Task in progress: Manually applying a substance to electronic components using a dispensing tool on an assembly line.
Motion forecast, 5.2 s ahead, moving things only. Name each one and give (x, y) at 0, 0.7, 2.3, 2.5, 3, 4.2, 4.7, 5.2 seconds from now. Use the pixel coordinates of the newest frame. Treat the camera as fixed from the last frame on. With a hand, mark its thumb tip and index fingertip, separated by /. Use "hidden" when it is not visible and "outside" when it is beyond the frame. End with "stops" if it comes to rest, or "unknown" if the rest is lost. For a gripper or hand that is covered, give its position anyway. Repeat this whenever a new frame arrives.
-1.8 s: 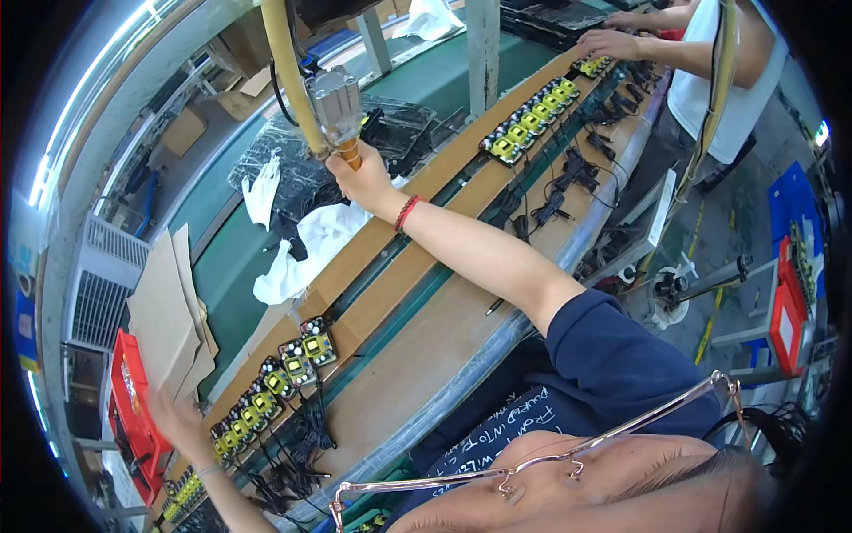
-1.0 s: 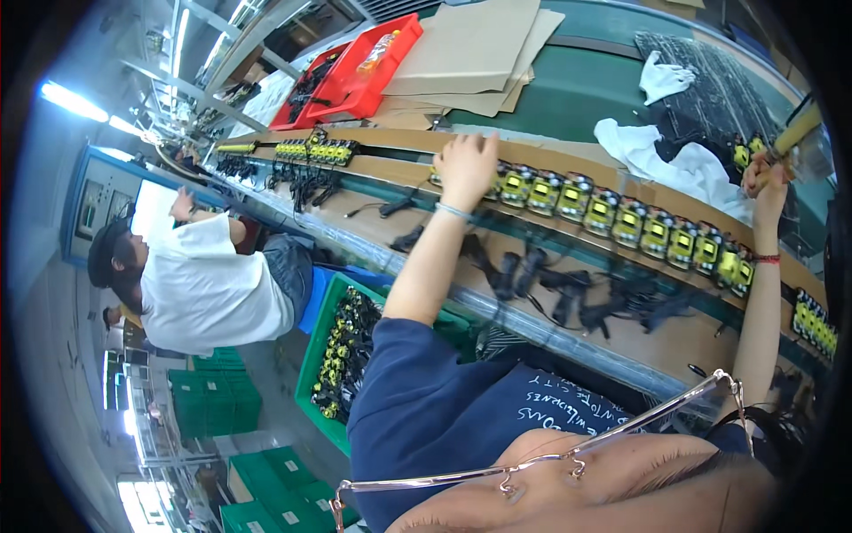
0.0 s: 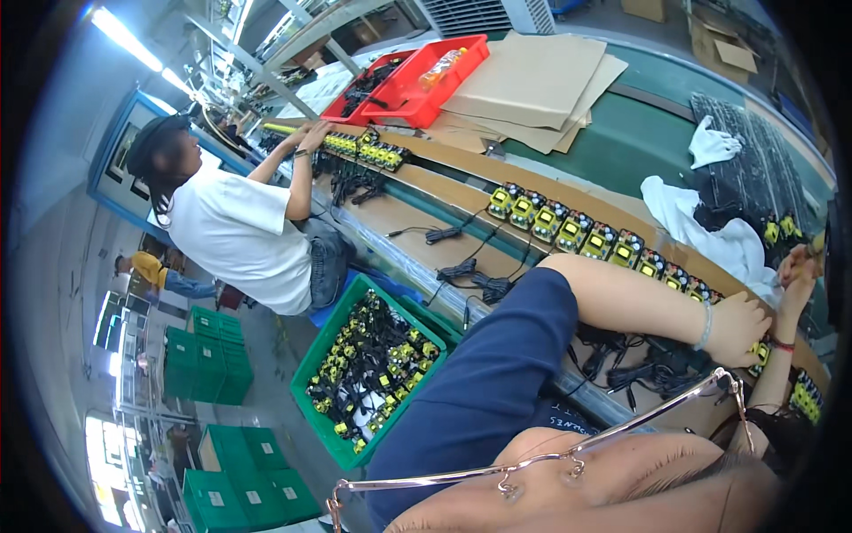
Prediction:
row of yellow circuit boards with cables: (612, 248) (616, 261) (648, 323) (614, 318) (683, 330) (663, 319) (728, 327) (764, 383)
left hand: (751, 364)/(759, 324) (750, 353)/(759, 323) (498, 204)/(506, 183) (443, 210)/(445, 196) (548, 198)/(553, 171) (513, 187)/(517, 170) (673, 286)/(710, 253) (756, 395)/(781, 376)

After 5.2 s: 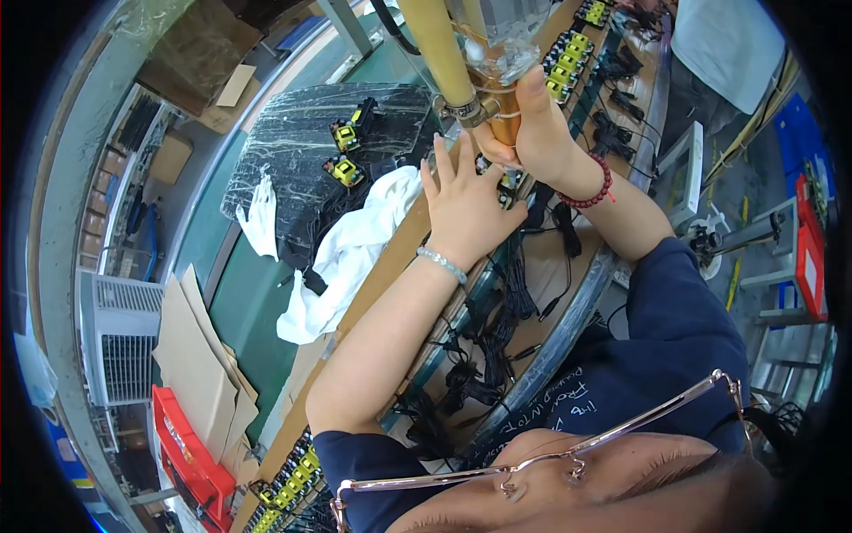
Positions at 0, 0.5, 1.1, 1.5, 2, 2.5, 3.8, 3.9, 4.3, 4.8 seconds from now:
glue dispenser gun with yellow hose: (501, 96) (497, 90) (481, 122) (474, 119) (467, 102) (427, 89) (442, 68) (436, 62) (404, 122) (399, 125)
row of yellow circuit boards with cables: (506, 189) (496, 198) (492, 208) (494, 204) (491, 204) (460, 255) (460, 255) (421, 303) stops
left hand: (517, 210)/(501, 166) (504, 223)/(494, 166) (504, 235)/(480, 190) (505, 237)/(477, 185) (498, 230)/(473, 173) (427, 160)/(454, 167) (485, 222)/(455, 190) (502, 261)/(476, 220) (504, 270)/(479, 224) (502, 268)/(480, 226)
right hand: (541, 70)/(482, 134) (537, 59)/(482, 136) (526, 93)/(428, 143) (523, 89)/(420, 137) (511, 64)/(416, 128) (452, 62)/(399, 117) (470, 36)/(409, 96) (468, 27)/(398, 91) (436, 79)/(394, 162) (422, 90)/(394, 154)

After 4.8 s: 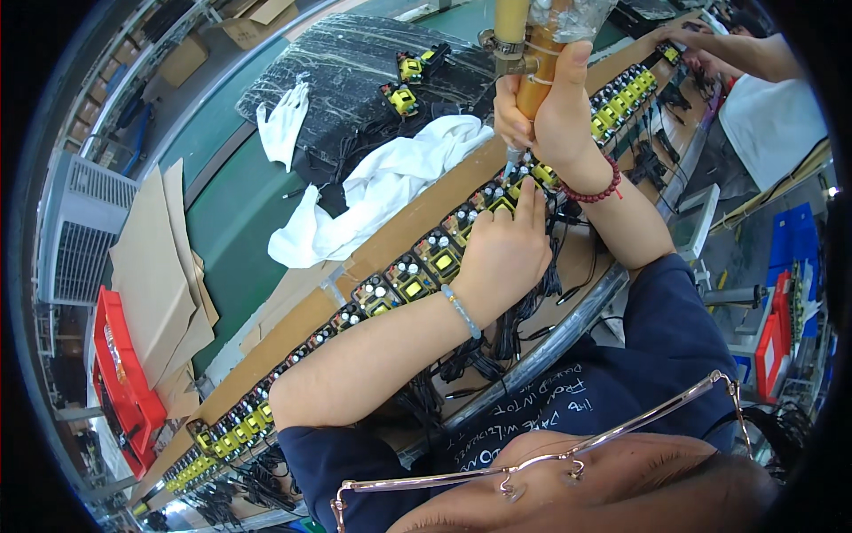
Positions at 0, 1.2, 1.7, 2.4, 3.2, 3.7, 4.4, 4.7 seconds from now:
glue dispenser gun with yellow hose: (541, 64) (577, 72) (572, 113) (580, 117) (550, 163) (544, 139) (521, 64) (500, 83)
row of yellow circuit boards with cables: (442, 256) (406, 269) (404, 273) (401, 273) (374, 294) (375, 296) (383, 293) (382, 295)
left hand: (541, 241)/(534, 194) (534, 226)/(512, 176) (527, 229)/(515, 176) (525, 226)/(515, 179) (500, 252)/(489, 200) (501, 253)/(492, 199) (507, 256)/(495, 206) (505, 255)/(497, 205)
right hand: (592, 46)/(508, 89) (636, 45)/(505, 72) (621, 101)/(538, 146) (634, 112)/(537, 153) (620, 144)/(504, 186) (609, 123)/(512, 182) (587, 48)/(447, 75) (557, 58)/(451, 116)

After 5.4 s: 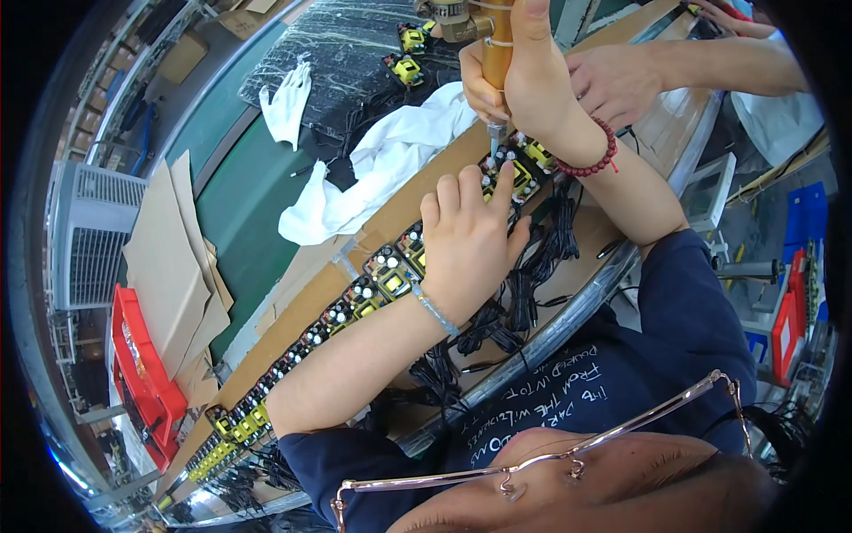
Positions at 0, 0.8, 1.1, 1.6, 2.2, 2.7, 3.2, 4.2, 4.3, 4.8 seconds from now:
glue dispenser gun with yellow hose: (501, 33) (514, 13) (511, 22) (528, 15) (519, 23) (510, 32) (515, 27) (587, 47) (592, 42) (532, 37)
row of yellow circuit boards with cables: (391, 272) (390, 272) (389, 271) (358, 299) (375, 284) (375, 286) (431, 256) (351, 322) (355, 317) (363, 316)
left hand: (518, 222)/(510, 170) (519, 220)/(509, 169) (518, 219)/(507, 168) (485, 305)/(491, 240) (536, 265)/(538, 194) (532, 266)/(533, 188) (428, 278)/(423, 211) (252, 397)/(241, 386) stops
right hand: outside/(471, 72) outside/(511, 79) outside/(493, 72) outside/(466, 34) outside/(495, 76) (575, 2)/(484, 59) outside/(457, 50) (672, 9)/(498, 48) outside/(507, 36) outside/(465, 40)

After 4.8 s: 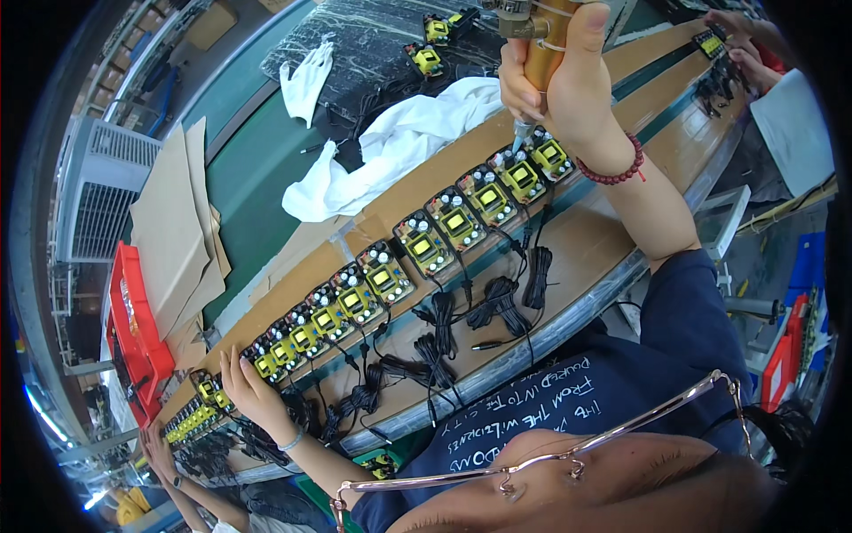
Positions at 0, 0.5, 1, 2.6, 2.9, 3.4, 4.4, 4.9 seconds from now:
glue dispenser gun with yellow hose: (549, 37) (595, 37) (577, 78) (637, 86) (632, 88) (630, 102) (638, 67) (556, 17)
row of yellow circuit boards with cables: (357, 298) (396, 255) (400, 253) (427, 237) (418, 241) (416, 241) (434, 253) (422, 241)
left hand: (243, 362)/(235, 350) (262, 352)/(246, 340) (266, 349)/(247, 338) (351, 280)/(312, 255) (565, 187)/(551, 139) (551, 187)/(542, 148) (450, 202)/(416, 138) (285, 314)/(278, 299)
right hand: outside/(482, 34) outside/(534, 41) (646, 64)/(507, 81) (701, 48)/(543, 44) (704, 89)/(554, 84) (697, 110)/(559, 95) (701, 50)/(547, 49) outside/(511, 42)

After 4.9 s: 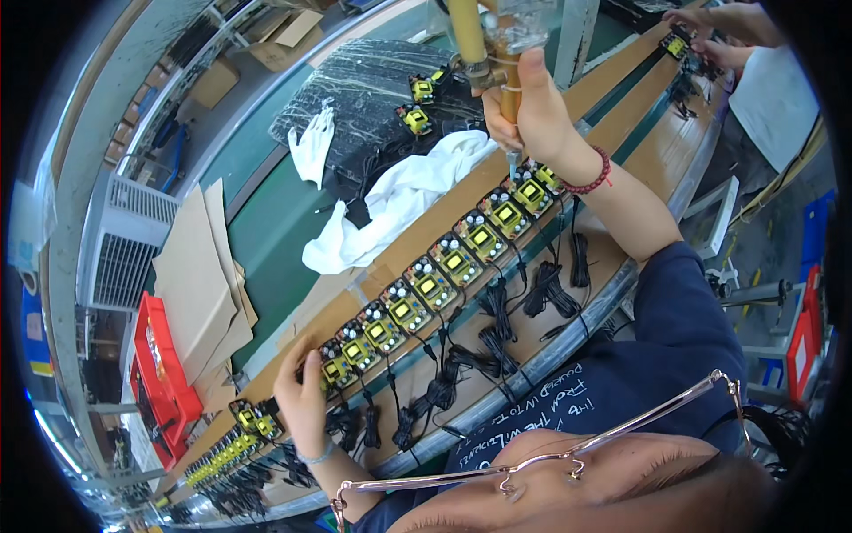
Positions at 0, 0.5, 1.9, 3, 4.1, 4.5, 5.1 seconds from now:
glue dispenser gun with yellow hose: (510, 73) (507, 76) (522, 52) (497, 82) (549, 113) (536, 132) (536, 128)
row of yellow circuit boards with cables: (429, 282) (433, 287) (430, 275) (424, 296) (411, 290) (412, 287) (396, 306)
left hand: (310, 354)/(303, 341) (291, 348)/(283, 336) (272, 347)/(281, 331) (283, 349)/(296, 338) (526, 238)/(497, 183) (516, 252)/(507, 188) (505, 258)/(488, 199)
right hand: (541, 51)/(479, 101) (537, 56)/(486, 112) (555, 21)/(522, 113) (528, 50)/(502, 136) (598, 73)/(519, 150) (566, 113)/(515, 159) (575, 107)/(535, 184)

